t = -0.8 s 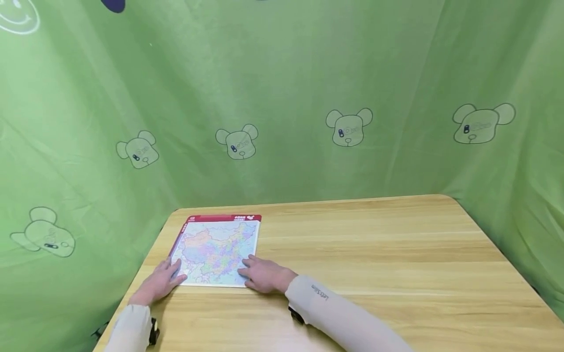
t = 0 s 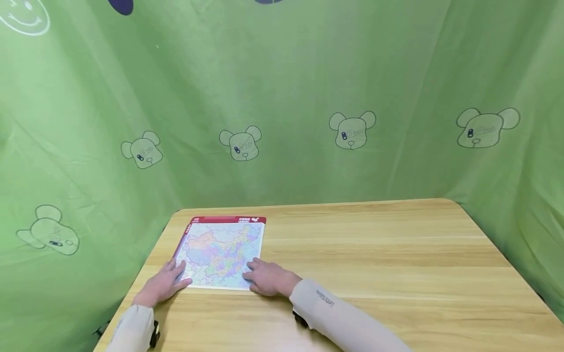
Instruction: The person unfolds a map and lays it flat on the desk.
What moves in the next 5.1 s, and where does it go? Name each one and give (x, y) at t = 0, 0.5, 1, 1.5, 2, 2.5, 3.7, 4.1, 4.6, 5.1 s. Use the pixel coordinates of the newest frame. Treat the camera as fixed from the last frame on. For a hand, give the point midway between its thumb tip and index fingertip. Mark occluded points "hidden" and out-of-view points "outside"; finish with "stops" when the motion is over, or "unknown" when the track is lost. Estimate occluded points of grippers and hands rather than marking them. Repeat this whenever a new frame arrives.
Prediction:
folding map with red border: (219, 252) (226, 254) (238, 254) (245, 255) (252, 256) (259, 257) (281, 258) (285, 259) (294, 259) (301, 258)
left hand: (203, 270) (211, 270) (222, 270) (228, 272) (236, 273) (243, 274) (263, 278) (269, 280) (279, 282) (285, 283)
right hand: (260, 280) (268, 281) (280, 283) (287, 284) (295, 286) (303, 289) (329, 293) (337, 293) (346, 290) (355, 288)

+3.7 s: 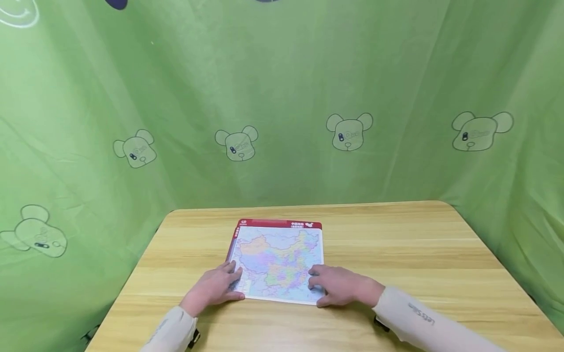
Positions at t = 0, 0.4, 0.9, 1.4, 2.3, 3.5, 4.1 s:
folding map with red border: (277, 260) (281, 261) (290, 261) (297, 260) (306, 261) stops
left hand: (258, 281) (264, 282) (274, 285) (281, 285) (287, 284) (294, 295) (297, 291)
right hand: (325, 295) (333, 296) (342, 292) (351, 290) (358, 288) (357, 280) (356, 272)

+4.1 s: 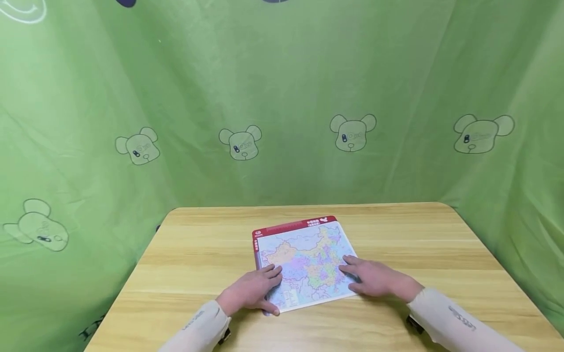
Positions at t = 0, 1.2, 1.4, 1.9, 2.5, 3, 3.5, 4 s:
left hand: (296, 291) (304, 301) (305, 303) (312, 306) (318, 307) (321, 308) (311, 294) (289, 275)

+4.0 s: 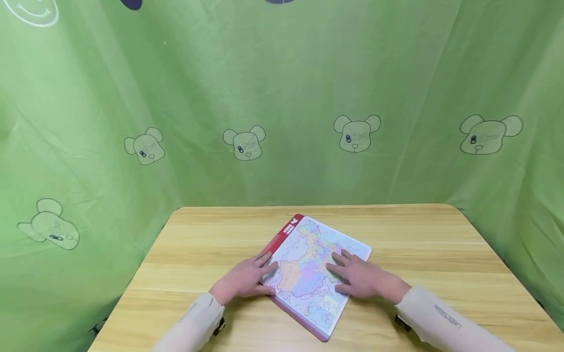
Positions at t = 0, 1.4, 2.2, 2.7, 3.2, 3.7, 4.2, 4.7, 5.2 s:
left hand: (291, 275) (288, 281) (291, 286) (294, 289) (297, 293) unknown

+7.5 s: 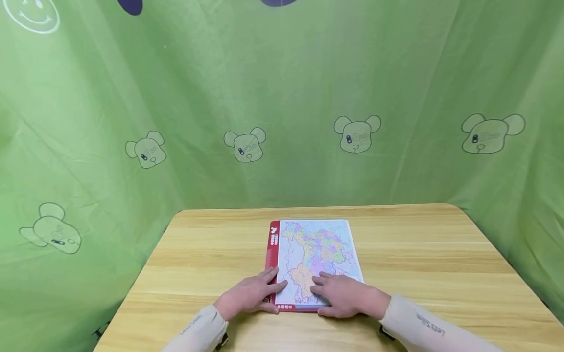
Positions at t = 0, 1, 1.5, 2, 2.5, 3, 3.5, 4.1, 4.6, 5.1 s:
right hand: (326, 298) (328, 299) (328, 296) (328, 296) (333, 289) (339, 282) (346, 276) (355, 268) (360, 265) (364, 263)

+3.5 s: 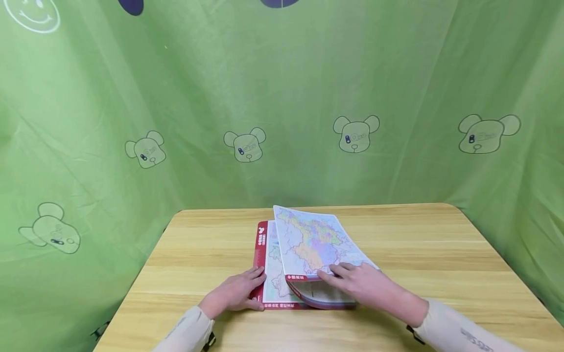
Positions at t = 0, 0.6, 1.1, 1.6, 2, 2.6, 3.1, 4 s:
folding map with red border: (311, 258) (310, 256) (309, 254) (307, 253) (307, 251) (307, 248) (307, 243) (313, 239)
left hand: (281, 288) (275, 287) (271, 287) (265, 287) (261, 287) (257, 286) (253, 286) (245, 285)
right hand: (345, 273) (353, 266) (358, 263) (362, 260) (370, 259) (375, 259) (381, 258) (389, 259)

